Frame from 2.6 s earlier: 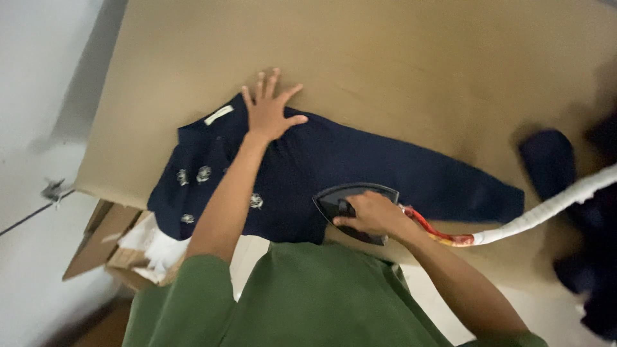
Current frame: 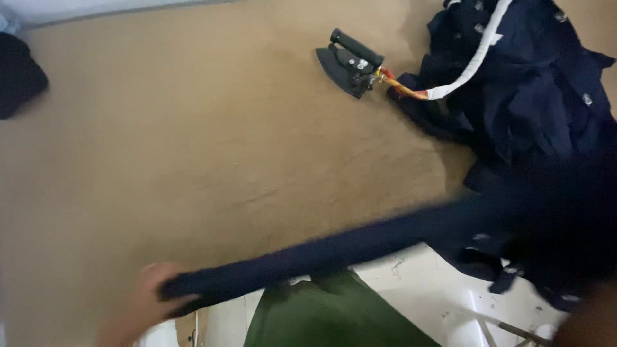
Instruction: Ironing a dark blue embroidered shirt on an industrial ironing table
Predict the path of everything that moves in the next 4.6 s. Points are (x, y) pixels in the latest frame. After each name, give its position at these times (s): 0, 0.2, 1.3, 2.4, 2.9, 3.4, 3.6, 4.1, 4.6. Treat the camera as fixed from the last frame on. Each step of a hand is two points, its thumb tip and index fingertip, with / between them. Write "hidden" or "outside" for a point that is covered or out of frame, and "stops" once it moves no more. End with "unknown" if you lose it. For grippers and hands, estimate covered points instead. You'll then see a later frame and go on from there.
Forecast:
dark blue embroidered shirt: (525, 217) (418, 201) (353, 196) (350, 186) (348, 190) (347, 192) (344, 200) (332, 198) (316, 214)
black steam iron with hose: (349, 66) (349, 66) (349, 66) (348, 80) (328, 128) (317, 100) (323, 106) stops
left hand: (194, 300)/(191, 276) (149, 279)/(149, 277) (325, 138)/(314, 147) (317, 133)/(312, 138) (204, 197)/(196, 196) (131, 273)/(119, 287) (134, 268)/(124, 279) (118, 266)/(102, 275) (128, 264)/(109, 268)

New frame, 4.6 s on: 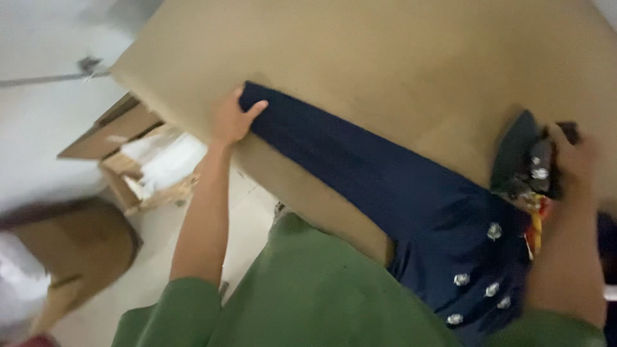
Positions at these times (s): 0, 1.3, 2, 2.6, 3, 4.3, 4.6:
dark blue embroidered shirt: (439, 241) (413, 170) (425, 223) (457, 243) (469, 234) hidden (403, 194)
black steam iron with hose: (528, 159) (264, 110) (407, 140) (454, 173) (509, 111) (539, 96) (539, 96)
left hand: (263, 101)/(244, 86) (208, 45)/(201, 35) (292, 115)/(283, 85) (301, 112)/(293, 81) (344, 122)/(348, 98) unknown
right hand: (548, 125)/(550, 143) (225, 97)/(251, 93) (398, 109)/(418, 108) (448, 139)/(457, 152) (504, 80)/(521, 84) unknown

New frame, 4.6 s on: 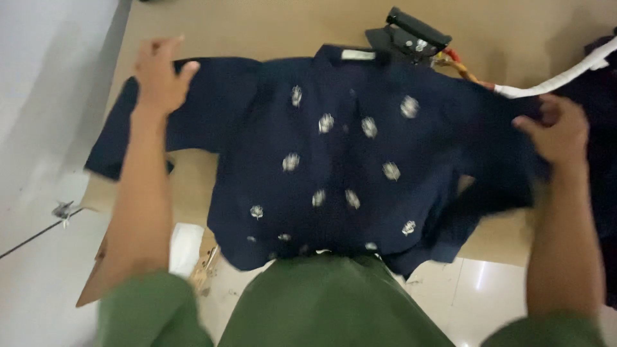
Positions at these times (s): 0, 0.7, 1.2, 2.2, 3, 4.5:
dark blue embroidered shirt: (337, 178) (341, 161) (331, 171) (337, 159) (325, 162) (325, 162)
black steam iron with hose: (410, 40) (410, 40) (410, 40) (410, 40) (384, 51) (347, 160)
left hand: (190, 64)/(181, 43) (137, 61)/(109, 41) (197, 200)/(190, 200) (329, 99)/(327, 83) (307, 99)/(307, 94) (321, 71)/(314, 65)
right hand: (515, 121)/(541, 120) (610, 179)/outside (450, 218)/(453, 213) (359, 99)/(362, 88) (372, 31)/(384, 32) (325, 141)/(345, 139)

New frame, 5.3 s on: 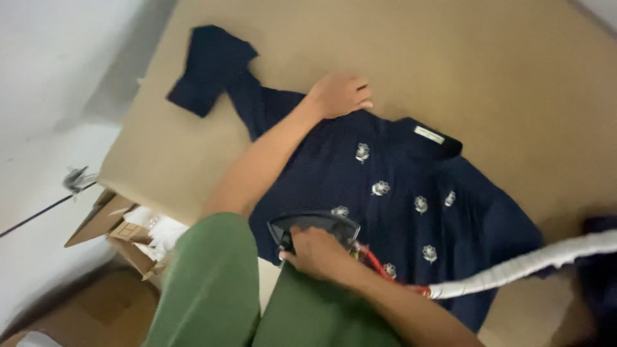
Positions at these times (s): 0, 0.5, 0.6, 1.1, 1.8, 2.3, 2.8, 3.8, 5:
dark blue embroidered shirt: (386, 227) (378, 224) (378, 224) (378, 224) (368, 224) (355, 220) (372, 228) (375, 209) (395, 161)
black steam iron with hose: (313, 236) (263, 214) (263, 217) (438, 319) (519, 341) (521, 318) (459, 242) (580, 329) (580, 329)
left hand: (372, 100)/(365, 93) (186, 185)/(193, 171) (188, 203)/(191, 191) (338, 257)/(337, 254) (525, 258)/(518, 248) (474, 181)/(470, 165) (486, 171)/(473, 160) (373, 89)/(353, 88) (439, 232)/(444, 214)
right hand: (282, 254)/(296, 239) (218, 203)/(237, 183) (209, 207)/(227, 187) (423, 294)/(432, 282) (505, 318)/(504, 307) (514, 303)/(516, 305) (421, 240)/(432, 234) (502, 166)/(514, 163) (536, 222)/(534, 208)

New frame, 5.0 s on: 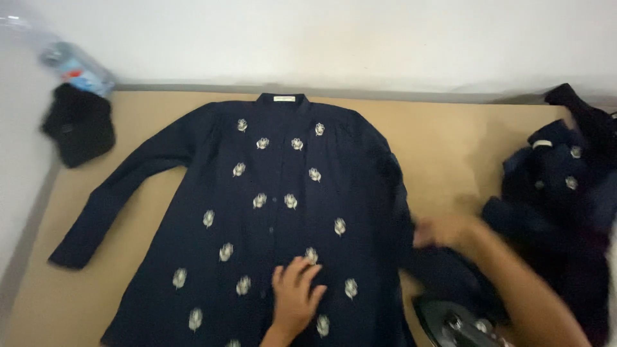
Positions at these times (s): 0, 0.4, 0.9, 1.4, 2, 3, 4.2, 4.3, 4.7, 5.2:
dark blue embroidered shirt: (273, 236) (278, 225) (284, 244) (283, 246) (276, 248) (272, 250) (280, 255) (277, 249) (271, 242) (260, 242)
black steam iron with hose: (458, 326) (458, 326) (464, 321) (478, 283) (478, 283) (394, 253) outside outside outside outside
left hand: (319, 283)/(316, 264) (350, 310)/(342, 284) (390, 338)/(401, 319) (411, 344)/(409, 340) outside/(417, 341) outside outside outside/(256, 338) outside/(252, 342) outside/(247, 343)
right hand: (423, 229)/(421, 217) (395, 286)/(401, 275) (465, 313)/(476, 296) (419, 331)/(425, 323) (466, 316)/(469, 308) (380, 244)/(401, 246) outside outside outside outside

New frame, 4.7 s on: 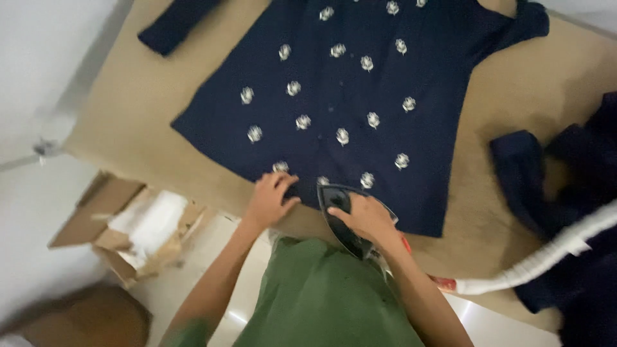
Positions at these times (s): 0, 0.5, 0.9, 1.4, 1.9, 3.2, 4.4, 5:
dark blue embroidered shirt: (342, 96) (338, 87) (340, 89) (339, 92) (334, 94) (329, 89) (339, 103) (325, 56)
black steam iron with hose: (355, 220) (352, 217) (331, 204) (334, 236) (356, 105) (272, 183) (231, 169) (270, 68)
left hand: (300, 197)/(297, 178) (297, 185)/(293, 175) (294, 169)/(295, 165) (304, 200)/(309, 192) (299, 200)/(309, 198) (200, 129)/(199, 139) outside (199, 117)/(204, 115)
right hand: (330, 208)/(351, 200) (323, 207)/(348, 195) (317, 173)/(336, 184) (309, 214)/(331, 223) (344, 70)/(356, 91) (228, 172)/(250, 167) (196, 164)/(204, 157) (242, 26)/(254, 41)

